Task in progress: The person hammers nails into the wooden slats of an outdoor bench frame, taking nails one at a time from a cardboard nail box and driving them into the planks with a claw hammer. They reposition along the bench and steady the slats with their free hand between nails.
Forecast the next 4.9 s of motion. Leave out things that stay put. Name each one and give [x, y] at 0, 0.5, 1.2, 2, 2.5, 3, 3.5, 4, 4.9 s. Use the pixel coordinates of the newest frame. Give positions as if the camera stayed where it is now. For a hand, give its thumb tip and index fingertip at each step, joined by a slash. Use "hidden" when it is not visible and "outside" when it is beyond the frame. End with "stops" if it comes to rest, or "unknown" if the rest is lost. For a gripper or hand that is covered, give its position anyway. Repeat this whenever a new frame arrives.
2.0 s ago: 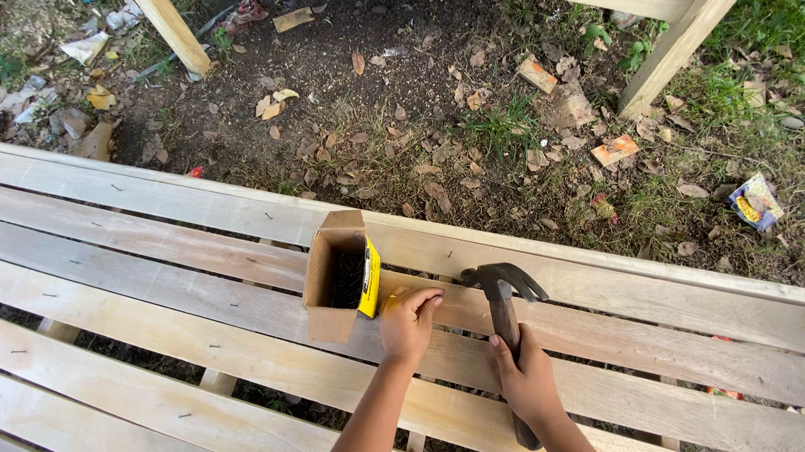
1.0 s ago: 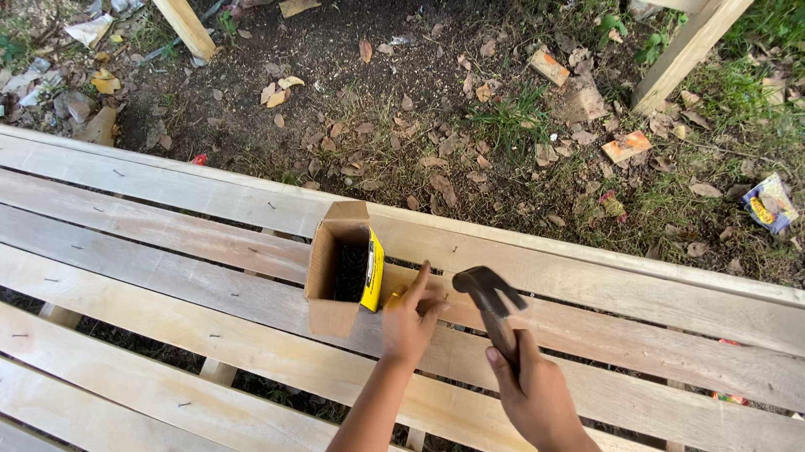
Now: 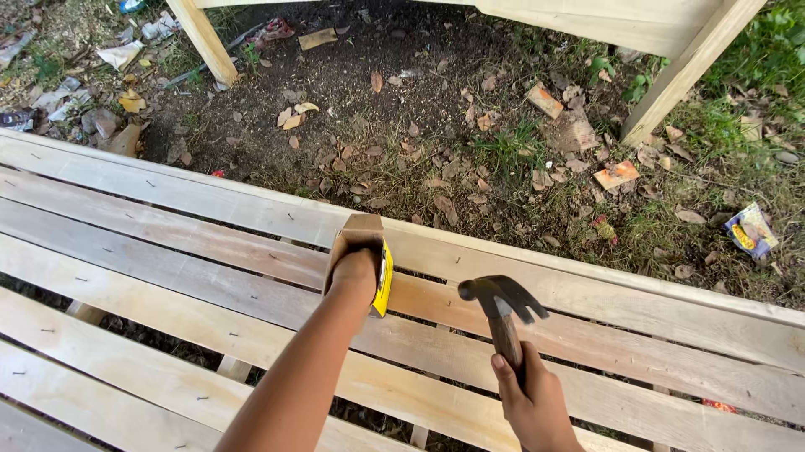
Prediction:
claw hammer with wooden handle: [503, 326] [496, 333] [501, 348] [500, 351] [498, 392] [541, 390] [520, 358] [510, 358] [499, 388]
small dark nail: hidden [367, 252] [433, 341] [443, 352] stops
left hand: [374, 264]/[372, 267] [367, 255]/[364, 251] [435, 346]/[431, 342] [437, 354]/[436, 350] [438, 358]/[430, 333] [421, 378]/[421, 350] [393, 319]/[394, 312] [378, 266]/[376, 266] [411, 394]/[405, 393]
right hand: [493, 353]/[503, 368] [487, 358]/[495, 366] [495, 375]/[507, 378] [494, 381]/[506, 385] [493, 428]/[519, 394] [523, 420]/[541, 381] [509, 387]/[519, 386] [501, 389]/[510, 391] [496, 417]/[505, 415]

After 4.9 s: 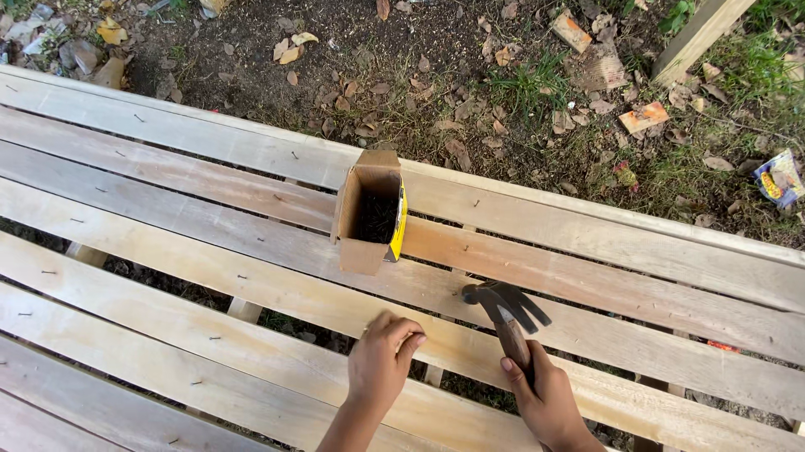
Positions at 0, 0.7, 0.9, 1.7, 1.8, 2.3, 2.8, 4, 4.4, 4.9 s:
claw hammer with wooden handle: [509, 330] [510, 332] [510, 332] [500, 386] [493, 380] [490, 379] [538, 316] [508, 399] [506, 416] [507, 416]
small dark nail: [423, 334] [440, 345] stops
small dark nail: hidden hidden hidden hidden hidden hidden hidden [416, 387] [421, 403] [430, 414]
left hand: [421, 335]/[415, 334] [438, 343]/[437, 343] [439, 341]/[437, 342] [440, 345]/[431, 314] [439, 345]/[430, 316] [420, 353]/[422, 326] [388, 196]/[389, 195] [418, 394]/[415, 379] [422, 404]/[423, 399] [433, 411]/[428, 410]
right hand: [506, 357]/[514, 355] [504, 361]/[515, 361] [504, 361]/[515, 359] [501, 424]/[514, 389] [498, 419]/[510, 389] [498, 418]/[513, 380] [530, 355]/[535, 361] [511, 433]/[514, 404] [509, 450]/[517, 431] [508, 450]/[518, 444]

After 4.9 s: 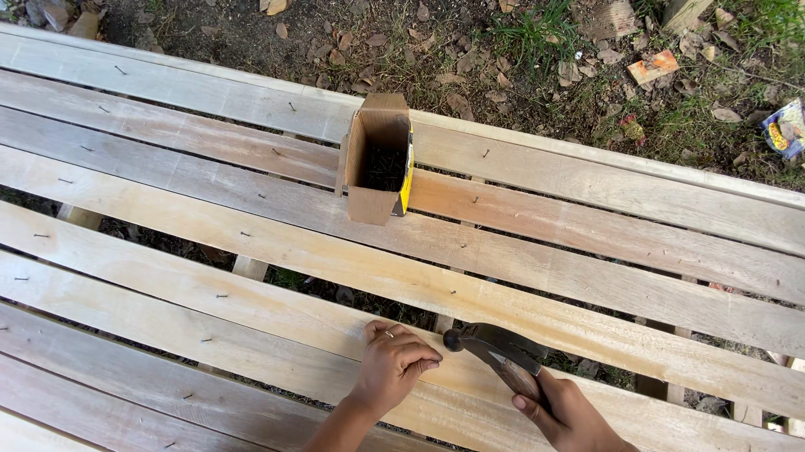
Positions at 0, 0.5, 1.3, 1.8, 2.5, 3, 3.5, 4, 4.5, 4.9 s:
claw hammer with wooden handle: [511, 367] [518, 371] [542, 404] [533, 325] [525, 304] [567, 362] [595, 316] [571, 321] [559, 400] [556, 377]
left hand: [438, 363]/[434, 362] [442, 369]/[440, 366] [402, 354]/[410, 336] [385, 347]/[381, 316] [380, 334]/[367, 304] [366, 433]/[354, 388] [374, 438]/[365, 392] [371, 436]/[363, 389] [376, 422]/[359, 383] [391, 431]/[365, 388]
right hand: [512, 397]/[521, 392] [521, 405]/[526, 389] [532, 419]/[532, 388] [522, 357]/[524, 322] [520, 336]/[528, 333] [547, 371]/[564, 382] [573, 335]/[597, 344] [550, 334]/[576, 344] [529, 397]/[538, 410] [528, 373]/[543, 384]

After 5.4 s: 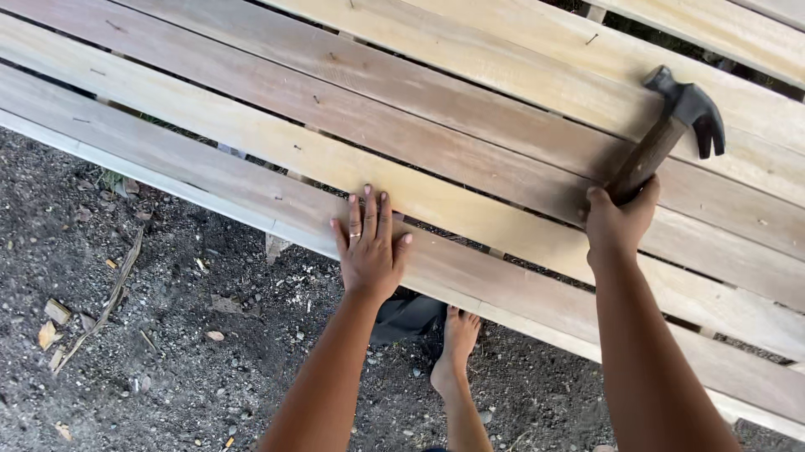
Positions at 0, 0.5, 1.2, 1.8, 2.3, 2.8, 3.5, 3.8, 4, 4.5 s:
claw hammer with wooden handle: [655, 146] [647, 146] [645, 148] [612, 199] [584, 236] [574, 235] [583, 219] [573, 214] [583, 196] [595, 189]
left hand: [409, 233]/[381, 190] [428, 246]/[387, 174] [421, 221]/[386, 174] [488, 146]/[479, 100] [500, 139]/[511, 93] [497, 139]/[510, 93] [523, 143]/[538, 91] [514, 145]/[540, 108] [510, 137]/[541, 95] [496, 132]/[526, 96]
right hand: [595, 187]/[636, 164] [594, 185]/[635, 152] [592, 192]/[638, 162] [568, 237]/[606, 220] [541, 276]/[582, 262] [532, 270]/[574, 261] [548, 217]/[558, 219] [544, 208]/[545, 224] [556, 198]/[575, 210] [562, 193]/[569, 207]

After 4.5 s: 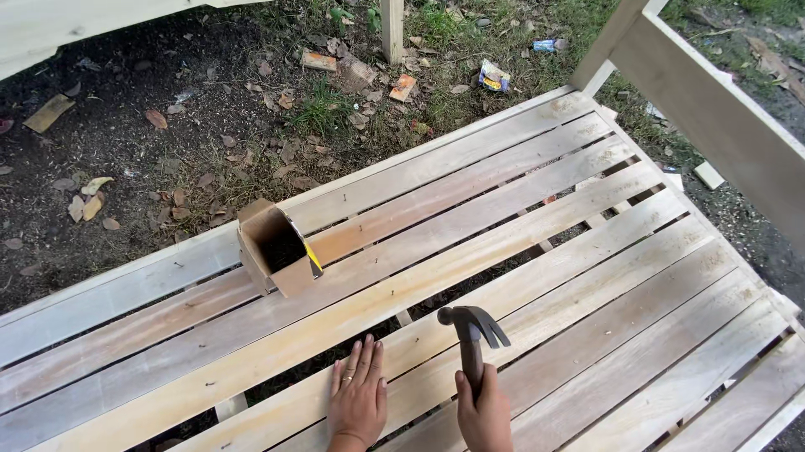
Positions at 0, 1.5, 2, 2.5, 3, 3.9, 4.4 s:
claw hammer with wooden handle: [472, 352] [473, 341] [474, 358] [479, 371] [487, 403] [487, 411] [493, 412]
yellow cardboard nail box: [278, 249] [310, 279] [322, 290] stops
small dark nail: hidden hidden hidden [363, 301] [409, 366] [435, 381] [436, 383]
left hand: [381, 381]/[376, 343] [335, 339]/[333, 298] [336, 267]/[336, 267] [363, 291]/[355, 289] [404, 361]/[401, 358] [432, 374]/[431, 374] [431, 377]/[429, 349]
right hand: [458, 377]/[471, 376] [452, 356]/[467, 353] [455, 370]/[475, 359] [459, 384]/[472, 383] [464, 410]/[477, 415] [466, 418]/[476, 421] [476, 434]/[488, 429]

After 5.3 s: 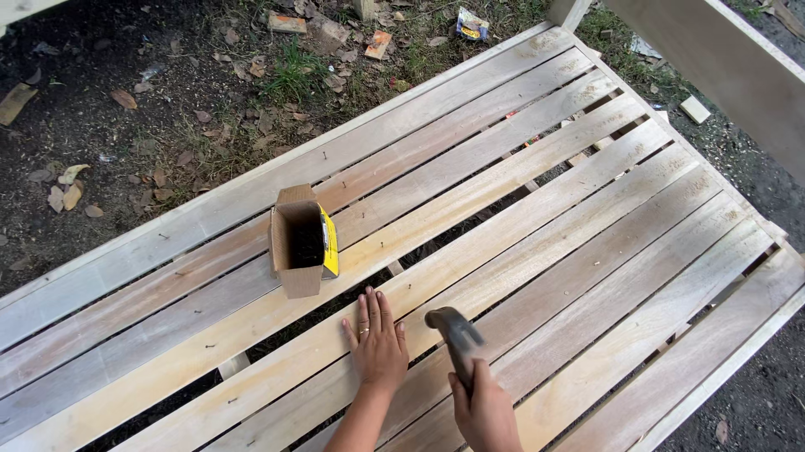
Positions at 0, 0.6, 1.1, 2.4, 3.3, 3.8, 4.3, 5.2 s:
claw hammer with wooden handle: [460, 352] [478, 320] [487, 334] [497, 381] [497, 379] [485, 396] [495, 388] [510, 343]
small dark nail: hidden hidden hidden [434, 350] [454, 368] [450, 363] [451, 361] [454, 357]
left hand: [399, 325]/[377, 294] [311, 223]/[309, 224] [317, 215]/[319, 213] [417, 353]/[426, 352] [447, 365]/[449, 345] [448, 367]/[441, 341] [433, 380]/[433, 374] [315, 220]/[312, 222]
right hand: [460, 366]/[474, 353] [469, 341]/[480, 338] [474, 356]/[488, 352] [483, 399]/[493, 406] [484, 403]/[496, 410] [483, 423]/[500, 415] [496, 413]/[507, 397] [499, 367]/[506, 371]

